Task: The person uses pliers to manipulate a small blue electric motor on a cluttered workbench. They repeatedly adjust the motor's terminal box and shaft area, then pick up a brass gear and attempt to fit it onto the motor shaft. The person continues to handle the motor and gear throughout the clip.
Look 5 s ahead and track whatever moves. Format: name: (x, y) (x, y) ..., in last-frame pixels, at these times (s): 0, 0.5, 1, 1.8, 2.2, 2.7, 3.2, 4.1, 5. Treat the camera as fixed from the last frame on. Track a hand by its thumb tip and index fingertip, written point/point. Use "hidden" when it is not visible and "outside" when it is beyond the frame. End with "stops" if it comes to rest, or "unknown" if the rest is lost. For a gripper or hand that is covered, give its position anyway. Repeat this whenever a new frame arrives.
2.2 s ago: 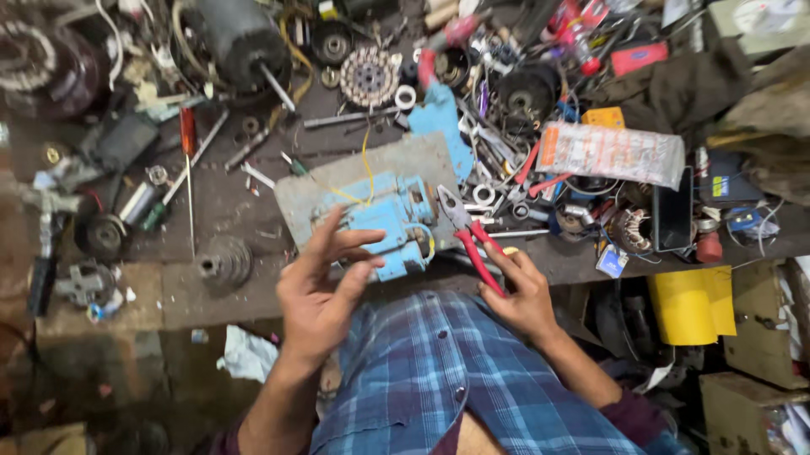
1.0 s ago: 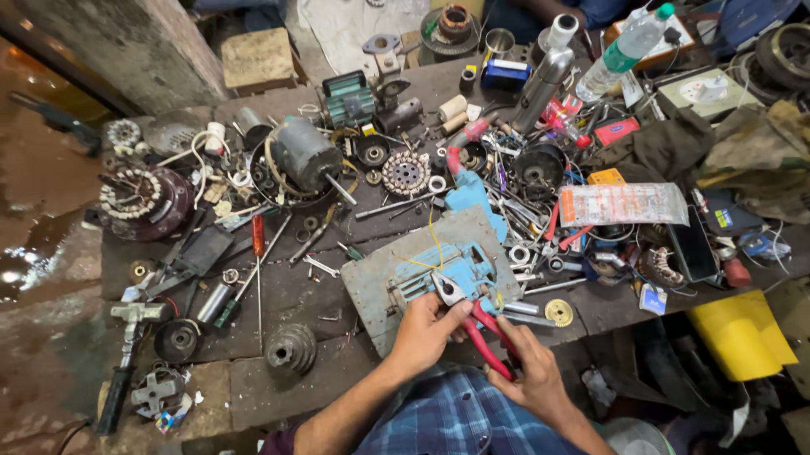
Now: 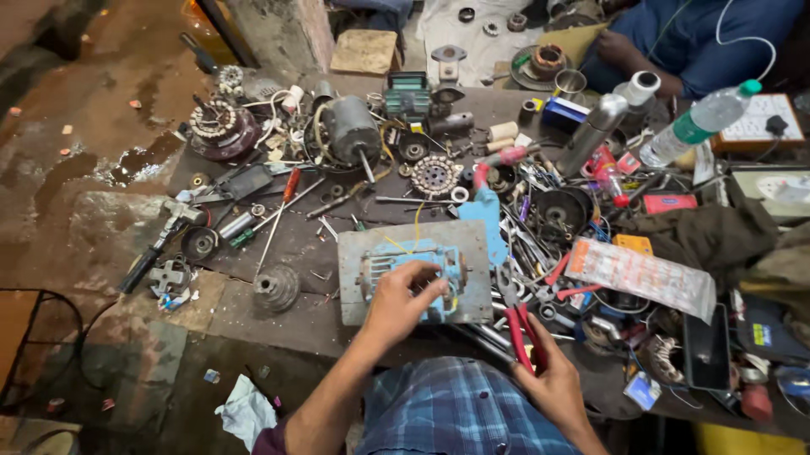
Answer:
red-handled combination pliers: (516, 316) (491, 296) (489, 288) (497, 286) (504, 282) (504, 284) (498, 289) (539, 290) (533, 295)
left hand: (443, 286)/(435, 272) (427, 272)/(423, 267) (428, 278)/(425, 272) (430, 274)/(428, 269) (430, 274)/(429, 268) (428, 274)/(427, 267) (426, 277)/(426, 269) (470, 258)/(469, 253) (465, 261)/(466, 257)
right hand: (513, 364)/(534, 312) (485, 344)/(508, 299) (489, 339)/(506, 292) (510, 338)/(510, 290) (512, 333)/(520, 286) (509, 335)/(518, 289) (507, 339)/(514, 293) (537, 331)/(550, 293) (531, 334)/(547, 297)

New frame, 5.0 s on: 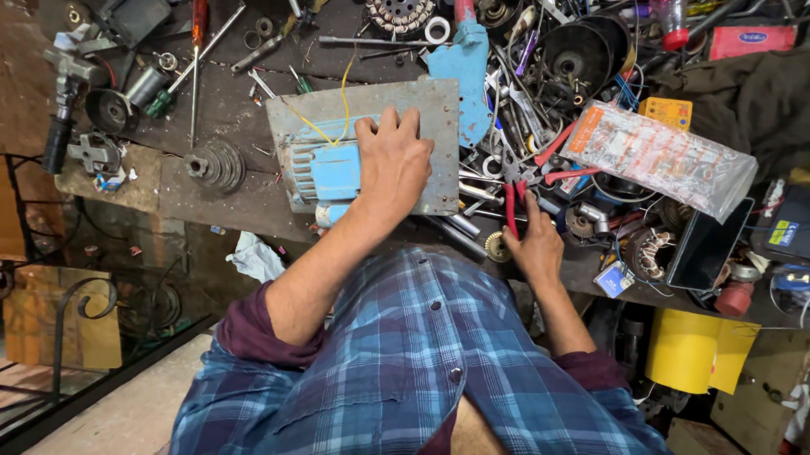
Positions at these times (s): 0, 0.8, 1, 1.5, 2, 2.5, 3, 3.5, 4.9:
red-handled combination pliers: (514, 190) (512, 191) (515, 190) (515, 193) (500, 221) (500, 221) (500, 221) hidden (521, 188)
left hand: (423, 161)/(424, 155) (413, 157)/(415, 158) (422, 162)/(419, 150) (371, 140)/(365, 119) (365, 146)/(357, 125) (364, 147)/(356, 127) (363, 145)/(357, 125) (370, 146)/(362, 127) (380, 168)/(371, 144)
right hand: (504, 231)/(530, 191) (502, 236)/(530, 189) (504, 235)/(533, 189) (499, 201)/(512, 180) (432, 160)/(432, 151) (433, 158)/(433, 152) (442, 155)/(441, 136) (442, 168)/(427, 153) (514, 224)/(547, 195)

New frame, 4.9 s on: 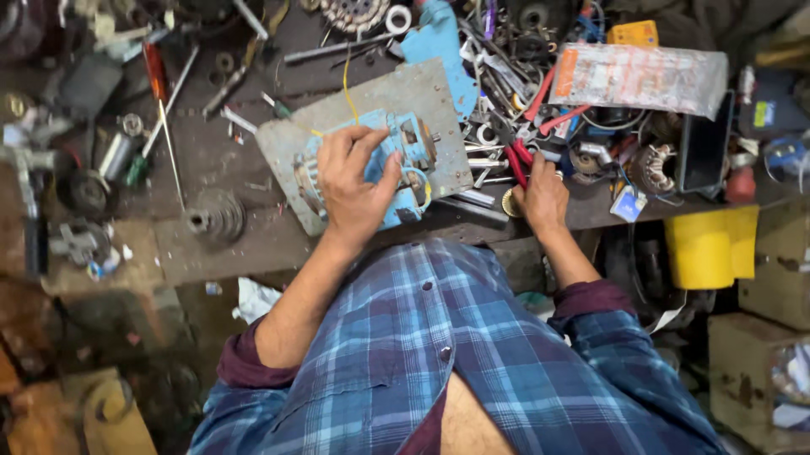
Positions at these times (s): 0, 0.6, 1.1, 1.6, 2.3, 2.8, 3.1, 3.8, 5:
red-handled combination pliers: (516, 152) (488, 174) (447, 170) (440, 175) (442, 166) (444, 166) (437, 168) (437, 164) (531, 66)
left hand: (397, 154)/(385, 132) (432, 187)/(429, 163) (396, 165)/(387, 140) (395, 165)/(386, 137) (393, 162)/(380, 127) (392, 162)/(375, 125) (392, 162)/(374, 124) (391, 163)/(372, 123) (381, 159)/(356, 116)
right hand: (515, 189)/(539, 154) (480, 227)/(502, 193) (468, 224)/(473, 169) (461, 230)/(464, 175) (462, 223)/(467, 174) (463, 224)/(467, 176) (458, 223)/(459, 174) (458, 224)/(459, 173) (534, 126)/(565, 73)

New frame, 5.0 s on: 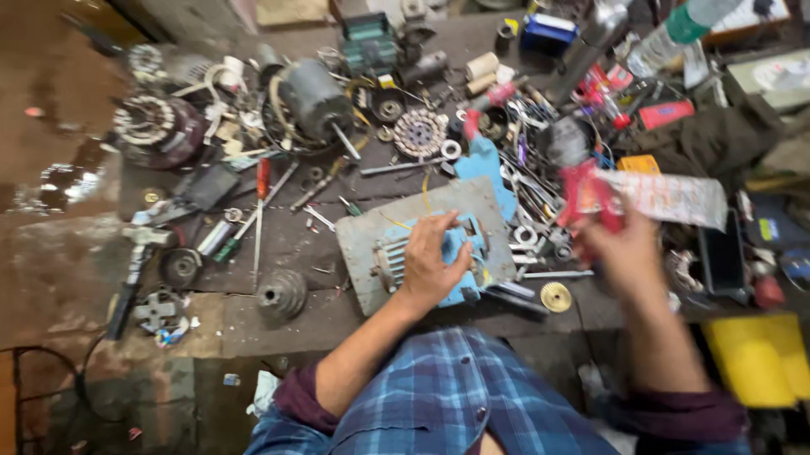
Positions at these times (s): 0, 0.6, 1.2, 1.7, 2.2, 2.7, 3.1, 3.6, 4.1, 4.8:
red-handled combination pliers: (580, 179) (612, 187) (639, 160) (524, 264) (522, 263) (517, 265) (517, 262) (516, 260) (511, 253) (508, 255)
left hand: (467, 244)/(455, 211) (472, 247)/(461, 215) (481, 255)/(475, 239) (478, 253)/(473, 238) (478, 248)/(474, 232) (474, 245)/(470, 224) (473, 244)/(469, 226) (472, 245)/(465, 226) (471, 246)/(465, 224) (469, 246)/(459, 215)
right hand: (583, 224)/(601, 187) (572, 235)/(599, 200) (619, 213)/(633, 188) (525, 301)/(542, 268) (535, 307)/(537, 283) (529, 310)/(529, 286) (530, 307)/(527, 284) (530, 309)/(528, 286) (523, 298)/(524, 279) (522, 296)/(524, 277)

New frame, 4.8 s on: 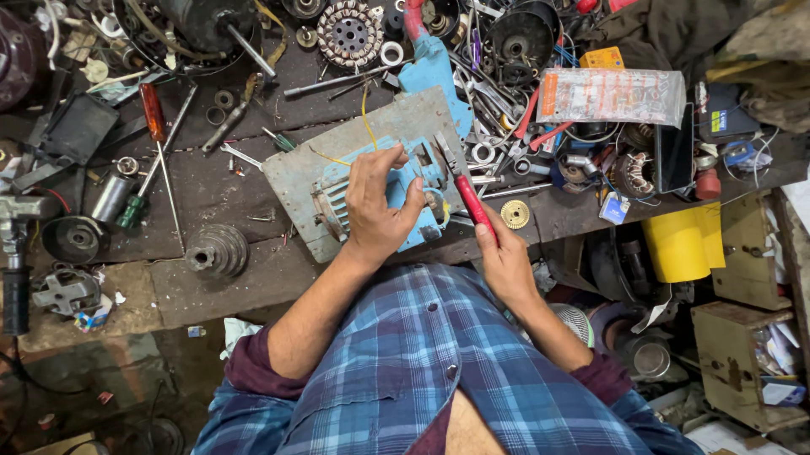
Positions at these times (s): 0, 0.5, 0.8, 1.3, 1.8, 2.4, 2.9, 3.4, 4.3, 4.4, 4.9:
red-handled combination pliers: (462, 185) (461, 182) (465, 180) (466, 180) (511, 169) (484, 156) (503, 149) stops
left hand: (416, 179)/(399, 144) (416, 178)/(393, 141) (414, 176)/(391, 138) (415, 176)/(388, 136) (437, 163)/(434, 152) (430, 172)/(423, 149) (362, 233)/(332, 220) (350, 228)/(309, 215) outside outside outside
right hand: (479, 225)/(480, 202) (477, 224)/(480, 200) (482, 224)/(483, 199) (486, 224)/(486, 200) (527, 204)/(542, 178) (502, 185)/(509, 159) (430, 159)/(423, 152) (438, 155)/(434, 145) stops

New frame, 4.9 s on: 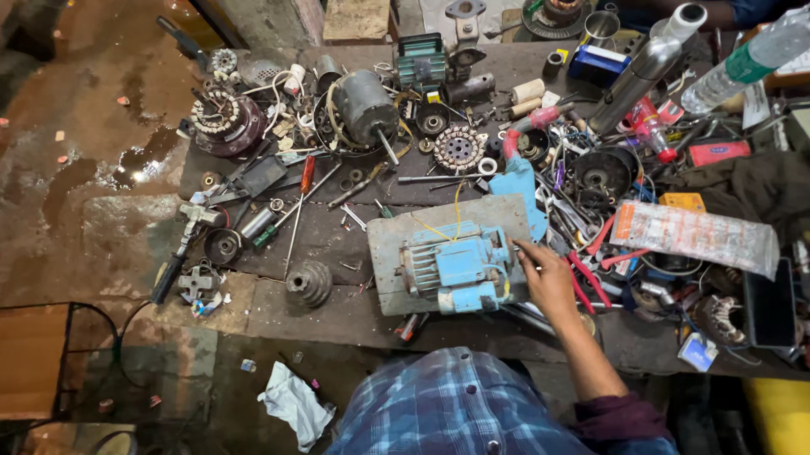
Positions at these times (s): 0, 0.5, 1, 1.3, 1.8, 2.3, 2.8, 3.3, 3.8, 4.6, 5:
brass gear (impeller): (586, 325) (586, 325) (586, 325) (586, 325) (586, 325) (586, 325) (586, 325) (614, 340) (591, 314) (559, 276) (550, 265)
left hand: (174, 267)/(161, 269) (216, 310)/(210, 313) (249, 317)/(249, 320) (335, 308)/(336, 305) (448, 297)/(435, 288) (507, 305)/(488, 297) (541, 322)/(514, 309) (552, 306)/(502, 280) (583, 334)/(570, 315) (552, 307)/(539, 287) (502, 290)/(478, 273)
right hand: (521, 255)/(519, 242) (525, 260)/(523, 243) (527, 254)/(526, 244) (530, 260)/(529, 250) (592, 302)/(592, 293) (662, 340)/(668, 339) (610, 353)/(627, 329) (608, 354)/(629, 334) (595, 337)/(600, 292) (561, 297)/(556, 254) (554, 286)/(550, 244)

